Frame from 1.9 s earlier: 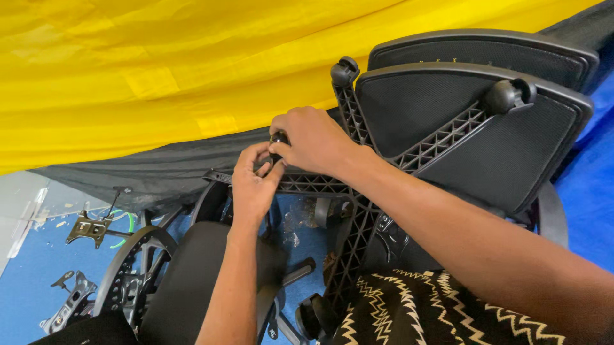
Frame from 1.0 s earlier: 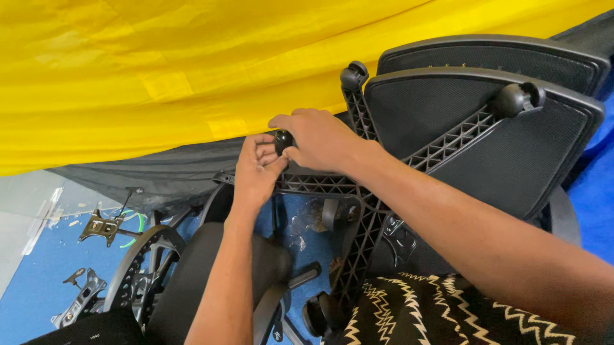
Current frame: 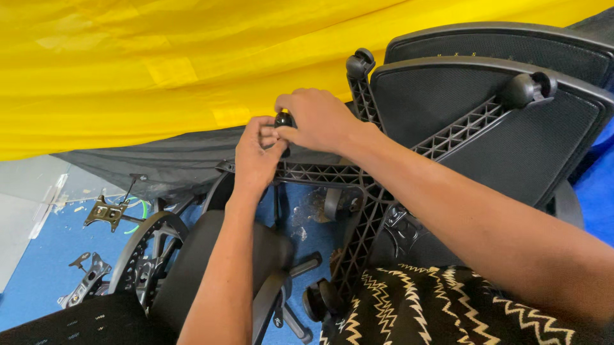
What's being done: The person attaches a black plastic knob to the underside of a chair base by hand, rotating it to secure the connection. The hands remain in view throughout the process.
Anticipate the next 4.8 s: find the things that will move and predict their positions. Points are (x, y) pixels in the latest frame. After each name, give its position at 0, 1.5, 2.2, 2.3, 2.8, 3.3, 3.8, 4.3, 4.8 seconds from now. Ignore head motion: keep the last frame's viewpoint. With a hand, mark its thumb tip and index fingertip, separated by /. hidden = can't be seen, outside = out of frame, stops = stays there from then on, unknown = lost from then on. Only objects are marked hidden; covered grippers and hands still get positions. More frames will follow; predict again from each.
black rod with glossy rounded knob: (284, 125) (284, 140) stops
left hand: (288, 142)/(276, 125) (294, 151)/(281, 133) (291, 152)/(281, 137) (293, 155)/(282, 138) (294, 151)/(278, 136) (290, 152)/(279, 136) (288, 150)/(273, 135) (293, 152)/(278, 134) (295, 152)/(277, 134)
right hand: (277, 132)/(281, 110) (281, 138)/(297, 125) (287, 148)/(276, 129) (285, 144)/(281, 129) (287, 140)/(278, 125) (286, 146)/(277, 129) (283, 153)/(275, 131) (290, 149)/(279, 129) (286, 149)/(279, 125)

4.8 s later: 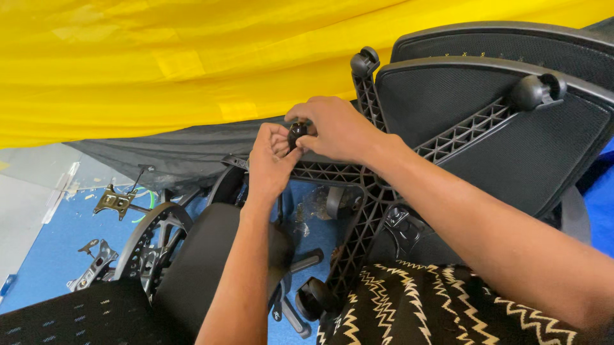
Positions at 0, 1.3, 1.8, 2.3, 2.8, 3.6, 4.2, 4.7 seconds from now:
black rod with glossy rounded knob: (298, 133) (294, 142) (293, 142) (289, 143) (291, 140) (289, 142) (291, 132) (291, 134)
right hand: (298, 143)/(292, 120) (293, 146)/(313, 137) (287, 143)/(303, 131) (283, 144)/(307, 133) (288, 142)/(304, 128) (296, 148)/(291, 135) (288, 137)/(295, 124) (290, 137)/(299, 124)

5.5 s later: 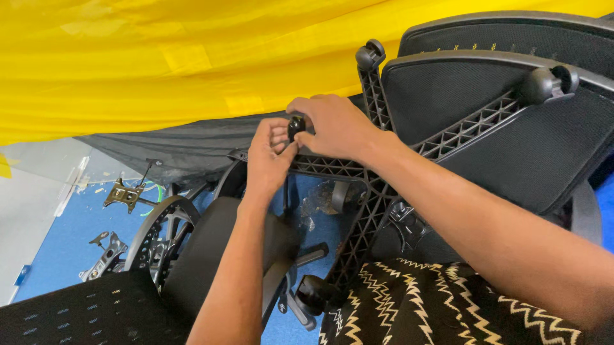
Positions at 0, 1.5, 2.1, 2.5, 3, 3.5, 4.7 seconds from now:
black rod with glossy rounded knob: (296, 127) (293, 129) (300, 130) (306, 120) (383, 118) (392, 140) (397, 170)
left hand: (299, 144)/(291, 122) (299, 141)/(286, 123) (305, 145)/(290, 123) (316, 134)/(302, 114) (391, 162)/(388, 138) (406, 177)/(407, 166) (404, 190)/(385, 163)
right hand: (297, 137)/(294, 113) (296, 138)/(291, 118) (298, 139)/(293, 125) (301, 123)/(309, 109) (381, 98)/(377, 79) (388, 131)/(386, 108) (384, 187)/(406, 160)

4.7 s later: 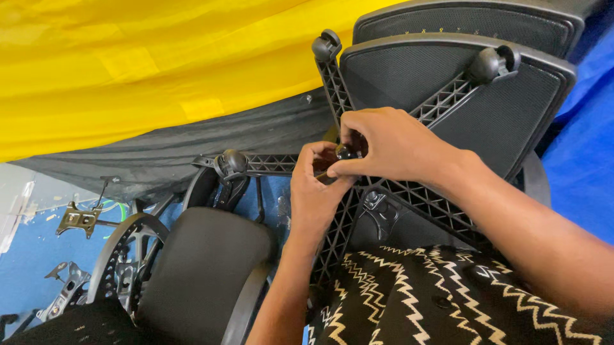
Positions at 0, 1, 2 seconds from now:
black rod with glossy rounded knob: (345, 154) (354, 148) (386, 142)
left hand: (355, 173)/(334, 149) (366, 169)/(344, 129) (392, 154)/(384, 124)
right hand: (336, 172)/(353, 143) (346, 162)/(348, 145) (389, 162)/(382, 148)

